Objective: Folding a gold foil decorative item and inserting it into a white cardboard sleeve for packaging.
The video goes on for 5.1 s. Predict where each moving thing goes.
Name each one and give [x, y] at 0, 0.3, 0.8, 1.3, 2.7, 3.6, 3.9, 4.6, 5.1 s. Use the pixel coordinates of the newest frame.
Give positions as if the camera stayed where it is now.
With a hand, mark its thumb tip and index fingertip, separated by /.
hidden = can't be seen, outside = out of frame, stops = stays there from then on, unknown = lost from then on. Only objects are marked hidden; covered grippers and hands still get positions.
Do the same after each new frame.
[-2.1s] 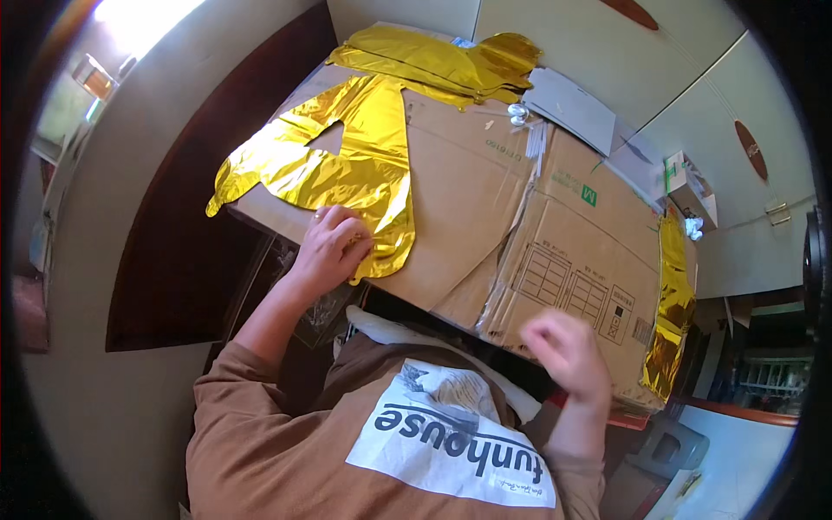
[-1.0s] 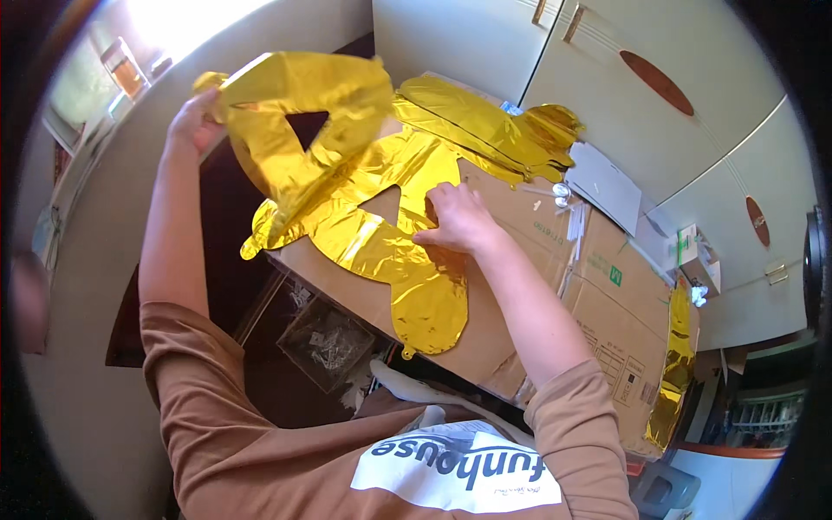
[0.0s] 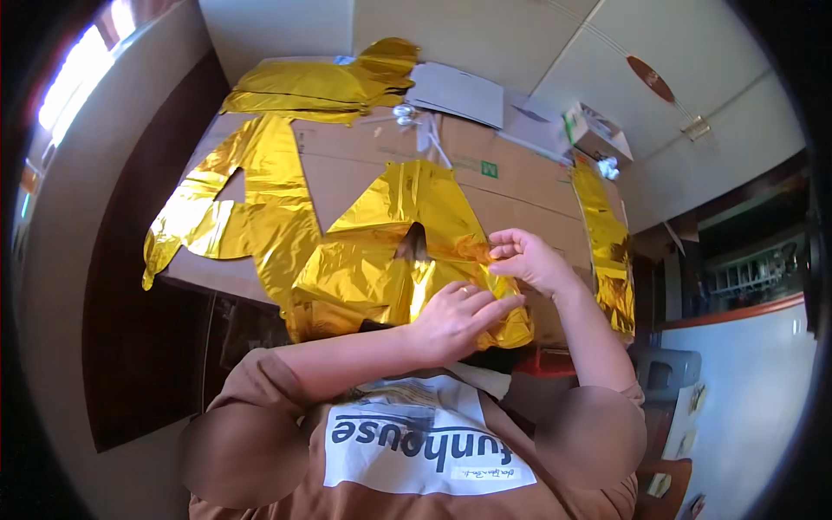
gold foil letter A balloon: [406, 266] [434, 293] [489, 255] [437, 229] stops
long gold foil letter balloon: [607, 247] [607, 247] [607, 247] [607, 247] [665, 246] [643, 302] [515, 228] [491, 228] [490, 233]
left hand: [485, 343]/[515, 300] [410, 265]/[421, 227] [441, 159]/[452, 153] [459, 219]/[471, 204] [604, 259]/[603, 232] [609, 202]/[612, 218] [503, 270]/[496, 235] [419, 279]/[428, 244] [381, 91]/[378, 84]
right hand: [489, 265]/[490, 239] [500, 294]/[500, 265] [546, 279]/[551, 257] [555, 251]/[557, 238] [683, 253]/[687, 238] [661, 206]/[658, 206] [533, 135]/[538, 142] [500, 180]/[508, 165] [504, 172]/[509, 162]

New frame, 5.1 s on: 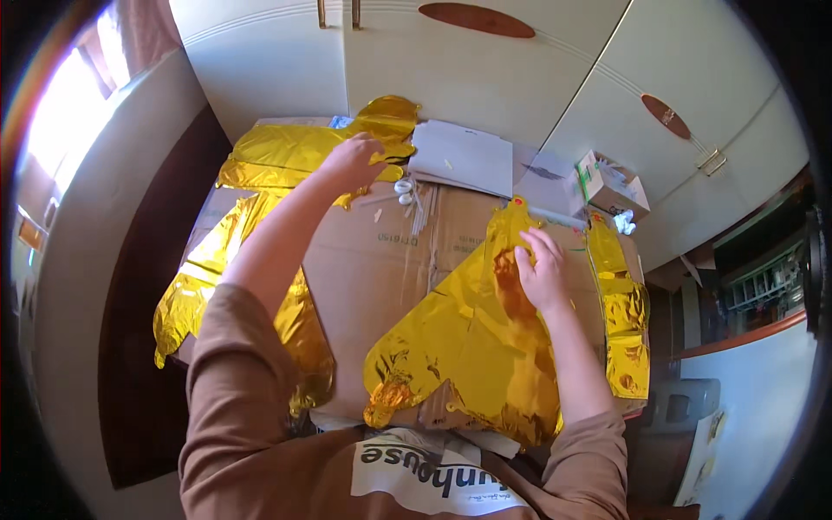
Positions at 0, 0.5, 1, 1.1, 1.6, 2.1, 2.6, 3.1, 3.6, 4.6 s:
curved gold foil balloon: [296, 153] [303, 155] [298, 157] [296, 156] [300, 158] [295, 157] [241, 88] [200, 72] [529, 118] [506, 319]
left hand: [384, 163]/[380, 153] [400, 150]/[392, 150] [388, 140]/[380, 134] [386, 141]/[384, 134] [392, 163]/[389, 161] [377, 140]/[374, 143] [221, 54]/[208, 52] [200, 40]/[202, 15] [460, 141]/[480, 12] [456, 280]/[465, 267]
right hand: [517, 250]/[522, 237] [510, 248]/[513, 239] [427, 163]/[424, 165] [418, 155]/[417, 154] [419, 148]/[413, 145] [393, 156]/[396, 135] [388, 170]/[399, 155] [394, 112]/[422, 68] [631, 142]/[607, 107] [513, 410]/[516, 403]

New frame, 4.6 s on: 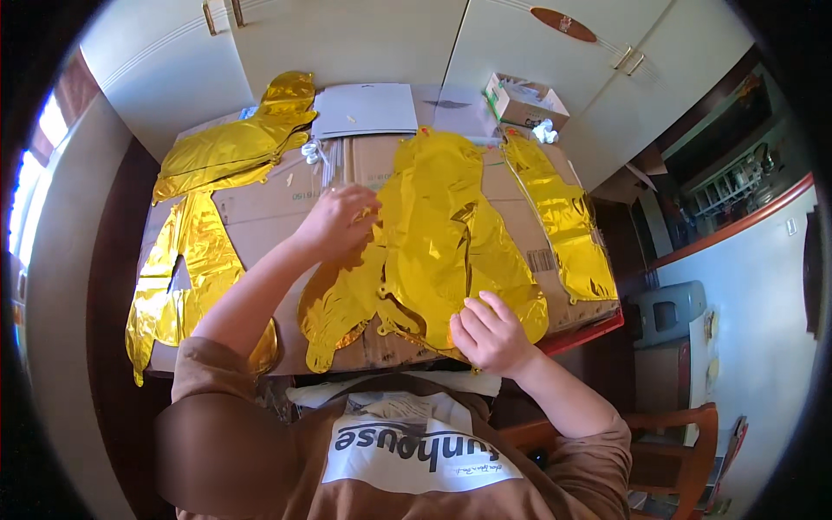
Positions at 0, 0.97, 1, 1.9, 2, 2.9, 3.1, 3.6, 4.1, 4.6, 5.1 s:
long gold foil letter balloon: [497, 260] [497, 260] [497, 260] [499, 300] [500, 299] [500, 288] [504, 286] [505, 283] [506, 287] [504, 295] [497, 301]
left hand: [369, 216]/[376, 203] [400, 283]/[409, 254] [400, 283]/[409, 254] [394, 281]/[406, 248] [388, 275]/[398, 244] [403, 272]/[408, 240] [404, 271]/[408, 239] [404, 275]/[410, 237] [413, 279]/[417, 242] [416, 295]/[428, 259] [419, 306]/[428, 260]
right hand: [461, 328]/[460, 320] [462, 350]/[462, 335] [463, 351]/[463, 336] [493, 349]/[488, 352] [499, 344]/[495, 346] [503, 343]/[504, 336] [506, 340]/[507, 333] [513, 333]/[514, 327] [510, 333]/[512, 327] [510, 333]/[509, 330] [487, 336]/[495, 335]

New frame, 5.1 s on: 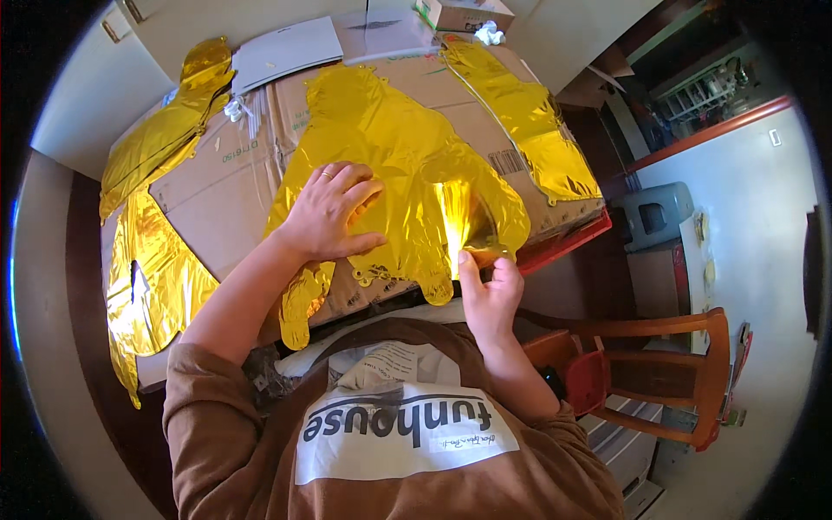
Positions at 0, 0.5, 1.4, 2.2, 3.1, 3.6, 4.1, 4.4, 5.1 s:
long gold foil letter balloon: [465, 214] [420, 235] [404, 242] [401, 262] [406, 251] [400, 255] [399, 217] [402, 198] [395, 188]
left hand: [379, 237]/[377, 185] [362, 227]/[378, 183] unknown
right hand: [461, 255]/[469, 253] [432, 268]/[432, 253] [431, 240]/[425, 216] [428, 244]/[422, 216] [450, 270]/[439, 249] [456, 288]/[443, 267] [444, 133]/[458, 119] [435, 133]/[451, 127] [400, 124]/[401, 99]

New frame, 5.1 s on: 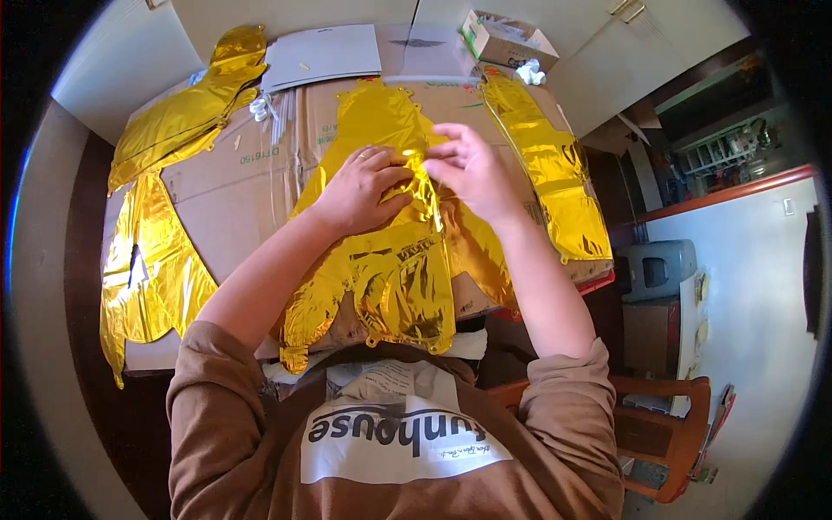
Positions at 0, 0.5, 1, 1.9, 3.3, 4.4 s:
left hand: [403, 199]/[406, 174] [403, 197]/[406, 174] [400, 196]/[400, 176] [393, 183]/[394, 170] [415, 166]/[425, 153] [374, 204]/[376, 169]
right hand: [428, 160]/[434, 132] [437, 188]/[433, 164] [438, 192]/[431, 166] [435, 192]/[431, 164] [454, 223]/[441, 199] [448, 193]/[441, 182]

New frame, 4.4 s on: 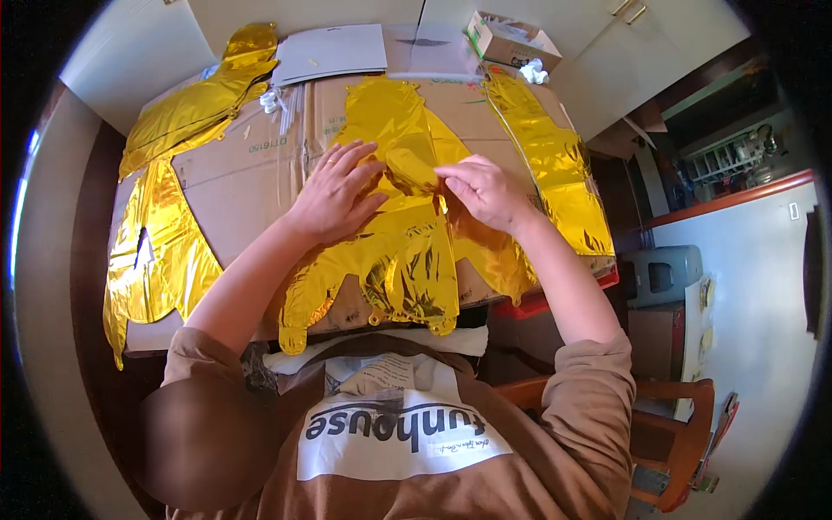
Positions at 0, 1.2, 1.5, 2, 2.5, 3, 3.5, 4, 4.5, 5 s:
left hand: [377, 193]/[380, 159] [402, 194]/[402, 168] [402, 192]/[403, 167] [348, 201]/[344, 170] unknown
right hand: [449, 185]/[443, 174] [432, 172]/[425, 148] [434, 166]/[432, 136] [436, 184]/[427, 160] [441, 193]/[434, 168] [438, 198]/[431, 172] [436, 195]/[430, 170] [432, 198]/[422, 174] [431, 199]/[424, 173] [511, 272]/[537, 270]

